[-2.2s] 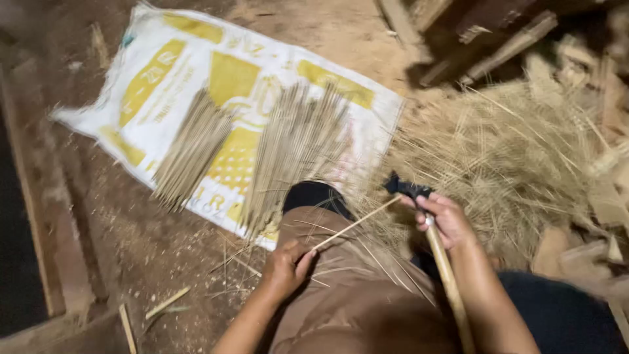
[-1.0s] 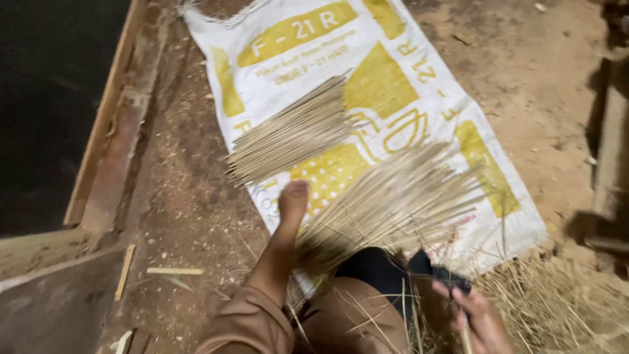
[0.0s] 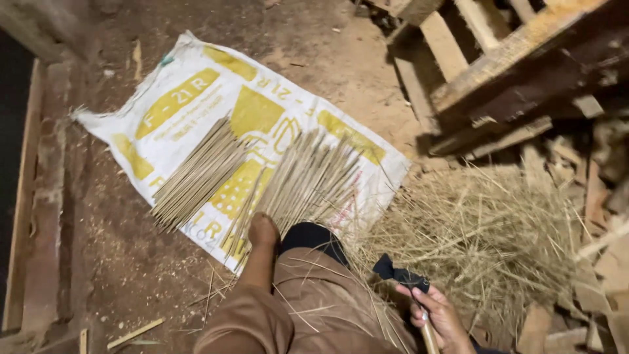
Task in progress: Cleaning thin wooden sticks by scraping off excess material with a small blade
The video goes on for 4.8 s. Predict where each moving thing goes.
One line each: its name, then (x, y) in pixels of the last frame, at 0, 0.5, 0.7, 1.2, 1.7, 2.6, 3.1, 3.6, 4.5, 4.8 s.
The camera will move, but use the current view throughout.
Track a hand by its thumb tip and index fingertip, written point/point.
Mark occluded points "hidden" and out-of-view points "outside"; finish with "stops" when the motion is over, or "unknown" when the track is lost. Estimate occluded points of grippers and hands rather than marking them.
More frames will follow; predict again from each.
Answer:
knife with long wooden handle and black-wrapped blade: (429, 334) (430, 345) outside outside outside outside outside outside outside outside
thin wooden stick: (275, 197) (271, 193) (281, 213) (440, 291) (436, 306) (450, 299) (443, 294) (441, 297) (440, 311) (449, 296)
left hand: (264, 219)/(269, 221) (266, 223)/(266, 223) (285, 231)/(285, 237) (376, 309)/(377, 302) (360, 313)/(362, 314) (389, 322)/(393, 323) (377, 321)/(382, 335) (377, 323)/(382, 335) (366, 326)/(373, 328) (390, 316)/(390, 314)
right hand: (414, 291)/(414, 291) (417, 296)/(419, 295) (424, 300)/(417, 291) (463, 300)/(470, 303) (539, 300)/(539, 300) (410, 316)/(411, 310) (397, 323)/(390, 313) (397, 324)/(391, 323) (527, 293)/(531, 302) (407, 312)/(399, 294)

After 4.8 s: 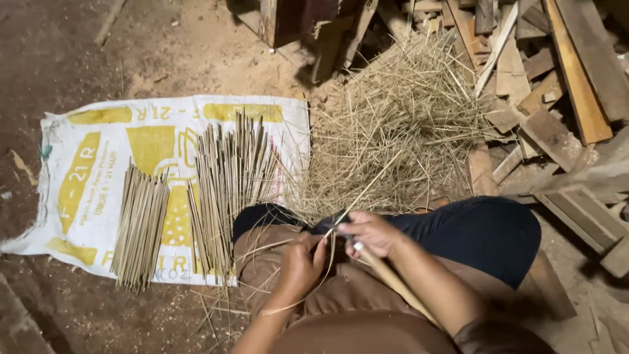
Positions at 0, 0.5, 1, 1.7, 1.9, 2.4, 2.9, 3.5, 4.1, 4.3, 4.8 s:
knife with long wooden handle and black-wrapped blade: (378, 267) (376, 266) (403, 251) (371, 263) (409, 248) (422, 240) (407, 249) (418, 249) (420, 236) (418, 231) (410, 256)
thin wooden stick: (364, 195) (361, 200) (359, 199) (306, 240) (340, 215) (302, 241) (255, 229) (344, 213) (350, 207) (352, 206) (350, 201)
left hand: (323, 240)/(327, 238) (316, 244)/(315, 252) (317, 241)/(314, 244) (318, 236)/(317, 236) (295, 254)/(294, 253) (300, 234)/(304, 233) (257, 228)/(266, 222) (296, 253)/(290, 228) (314, 254)/(313, 248) (320, 248)/(320, 245) (317, 247)/(315, 247)
right hand: (340, 228)/(343, 216) (337, 224)/(337, 223) (368, 191)/(378, 197) (330, 223)/(334, 221) (372, 195)/(377, 194) (395, 180)/(403, 179) (383, 191)/(372, 201) (386, 195)/(386, 193) (386, 176)/(387, 175) (389, 169)/(388, 169) (371, 193)/(378, 190)

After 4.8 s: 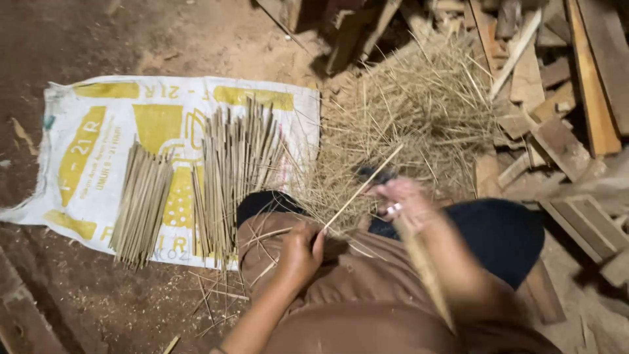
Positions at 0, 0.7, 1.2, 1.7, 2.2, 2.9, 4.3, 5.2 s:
knife with long wooden handle and black-wrapped blade: (415, 250) (433, 247) (440, 265) (488, 298) (567, 345) (481, 328) (428, 273) (438, 257)
thin wooden stick: (360, 191) (368, 196) (389, 206) (455, 230) (504, 261) (522, 266) (464, 208) (387, 208)
left hand: (324, 234)/(322, 234) (329, 236)/(334, 227) (346, 238)/(349, 236) (398, 239)/(396, 241) (443, 246)/(443, 246) (460, 253)/(459, 252) (402, 219)/(406, 217) (353, 235)/(350, 218)
right hand: (381, 185)/(387, 183) (411, 181)/(420, 183) (425, 194)/(422, 201) (491, 232)/(503, 245) (590, 291)/(584, 294) (483, 262)/(477, 257) (412, 216)/(409, 219) (412, 198)/(423, 199)

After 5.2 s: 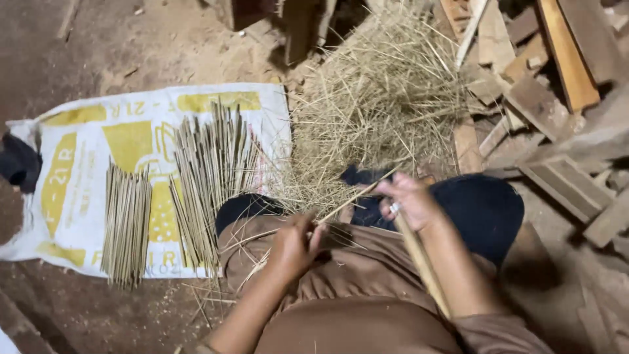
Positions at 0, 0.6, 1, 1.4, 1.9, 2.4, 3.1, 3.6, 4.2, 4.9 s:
knife with long wooden handle and black-wrapped blade: (410, 242) (385, 248) (392, 243) (408, 237) (435, 224) (403, 236) (385, 247) (412, 224) (386, 234) (278, 187)
thin wooden stick: (354, 199) (306, 227) (299, 235) (300, 235) (302, 214) (357, 198) (348, 187) (326, 210) (318, 205) (219, 224)
left hand: (322, 231)/(318, 214) (317, 230)/(315, 226) (317, 233)/(313, 230) (314, 237)/(310, 235) (291, 221)/(287, 220) (315, 257)/(314, 225) (308, 234)/(309, 230) (284, 255)/(284, 255) (275, 254)/(275, 252) (195, 280)/(197, 272)
right hand: (378, 185)/(390, 185) (347, 199)/(357, 196) (354, 195)/(357, 192) (376, 180)/(383, 180) (419, 163)/(424, 171) (374, 177)/(370, 173) (344, 194)/(347, 194) (377, 166)/(377, 165) (344, 188)/(344, 184) (233, 172)/(234, 170)

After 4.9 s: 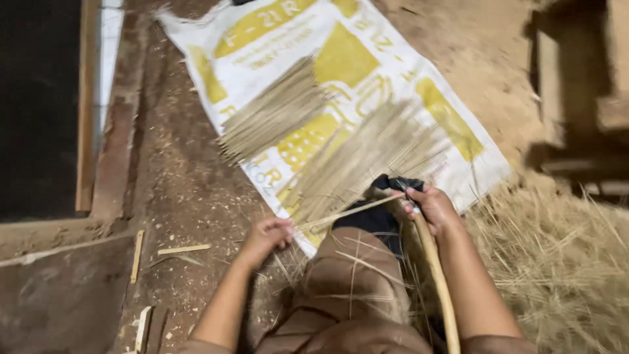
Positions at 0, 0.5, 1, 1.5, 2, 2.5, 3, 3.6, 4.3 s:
knife with long wooden handle and black-wrapped blade: (429, 248) (384, 180) (429, 267) (464, 329) outside outside outside outside outside
thin wooden stick: (349, 211) (288, 135) hidden hidden hidden hidden hidden hidden hidden
thin wooden stick: hidden hidden (328, 153) (337, 154) (340, 165) (343, 174) (491, 325) (515, 333) (525, 337)
left hand: (289, 230)/(293, 222) (239, 168)/(240, 169) (312, 179)/(309, 170) (324, 182)/(319, 181) (323, 198)/(326, 190) (333, 207)/(336, 206) (427, 323)/(425, 316) (433, 333)/(428, 329) (449, 340)/(448, 338)
right hand: (407, 191)/(407, 188) (357, 130)/(355, 129) (415, 229)/(417, 234) (461, 271)/(464, 277) (490, 322)/(487, 317) (488, 327)/(481, 307) (513, 339)/(516, 336) outside (463, 339)/(470, 342)

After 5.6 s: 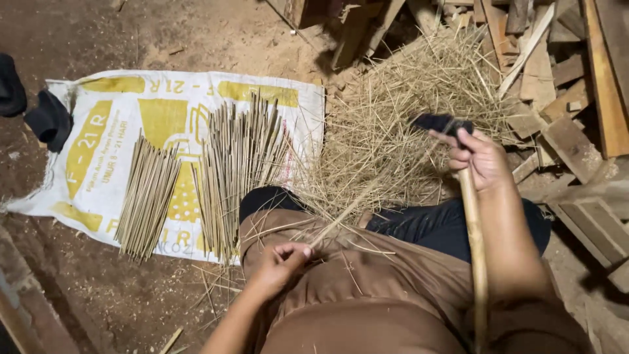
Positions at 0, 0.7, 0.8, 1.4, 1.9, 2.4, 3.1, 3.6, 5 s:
knife with long wooden handle and black-wrapped blade: (471, 206) (396, 259) (394, 258) (424, 237) (412, 238) (407, 240) (409, 233) (399, 238) (427, 259)
thin wooden stick: (356, 204) (359, 196) (359, 200) (357, 198) (353, 197) (344, 204) (343, 198) (341, 204) (293, 214)
left hand: (309, 253)/(315, 254) (322, 235)/(327, 235) (326, 237)/(328, 234) (315, 237)/(314, 239) (316, 237)/(313, 238) (316, 237)/(314, 235) (311, 237)/(308, 232) (317, 240)/(315, 224) (298, 217)/(304, 220)
right hand: (457, 133)/(451, 125) (364, 202)/(364, 203) (354, 207)/(358, 201) (388, 178)/(394, 176) (373, 181)/(380, 179) (366, 183)/(369, 177) (372, 177)/(377, 176) (364, 186)/(377, 182) (405, 206)/(403, 209)

